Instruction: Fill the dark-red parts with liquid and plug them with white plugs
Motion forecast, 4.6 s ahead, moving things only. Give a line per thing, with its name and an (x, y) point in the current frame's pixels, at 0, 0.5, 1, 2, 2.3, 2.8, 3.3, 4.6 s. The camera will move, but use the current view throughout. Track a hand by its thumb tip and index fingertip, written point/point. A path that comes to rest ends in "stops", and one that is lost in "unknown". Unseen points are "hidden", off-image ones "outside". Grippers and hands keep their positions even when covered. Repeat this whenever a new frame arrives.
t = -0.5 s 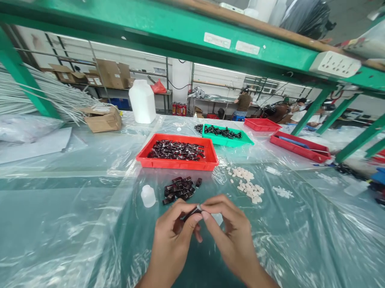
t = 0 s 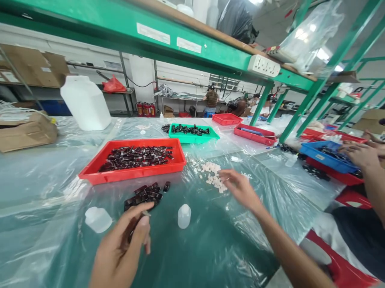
dark-red plastic part: (135, 224) (143, 225) (151, 226) (152, 230) (150, 233) (153, 217) hidden hidden
dark-red plastic part: (167, 186) (167, 186) (167, 186) (167, 186) (167, 186) (167, 186) (167, 186) (164, 232)
white oval plug: (152, 221) (157, 221) (162, 221) (161, 222) (160, 225) (161, 209) hidden hidden
tiny translucent plug: hidden (241, 177) (194, 201) (162, 222) (161, 225) hidden hidden hidden
left hand: (146, 217)/(150, 206) (151, 222)/(153, 243) (157, 225)/(162, 218) (160, 228)/(164, 225) (156, 233)/(161, 227) (162, 214)/(163, 215) (165, 147)/(159, 142) (162, 226)/(169, 218)
right hand: (218, 180)/(216, 174) (237, 178)/(238, 175) (198, 199)/(197, 202) (169, 222)/(160, 225) (170, 228)/(158, 227) (179, 211)/(165, 204) (209, 176)/(203, 174) (188, 219)/(181, 204)

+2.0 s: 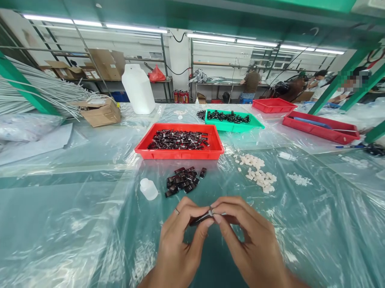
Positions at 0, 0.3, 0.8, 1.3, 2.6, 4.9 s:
translucent squeeze bottle: (236, 230) (236, 230) (236, 230) (236, 230) (234, 205) hidden
dark-red plastic part: (201, 218) (198, 220) (199, 202) hidden hidden hidden
dark-red plastic part: (203, 172) (203, 172) (203, 172) (203, 172) (205, 217) (215, 226)
white oval plug: (210, 212) (208, 214) (206, 196) hidden hidden hidden
left hand: (207, 217)/(213, 216) (203, 220)/(209, 216) (208, 202)/(208, 202) (206, 130)/(200, 124) (206, 213)/(215, 208) (210, 219)/(220, 212)
right hand: (220, 214)/(211, 215) (220, 221)/(208, 218) (231, 205)/(217, 193) (271, 170)/(259, 167) (234, 214)/(228, 196) unknown

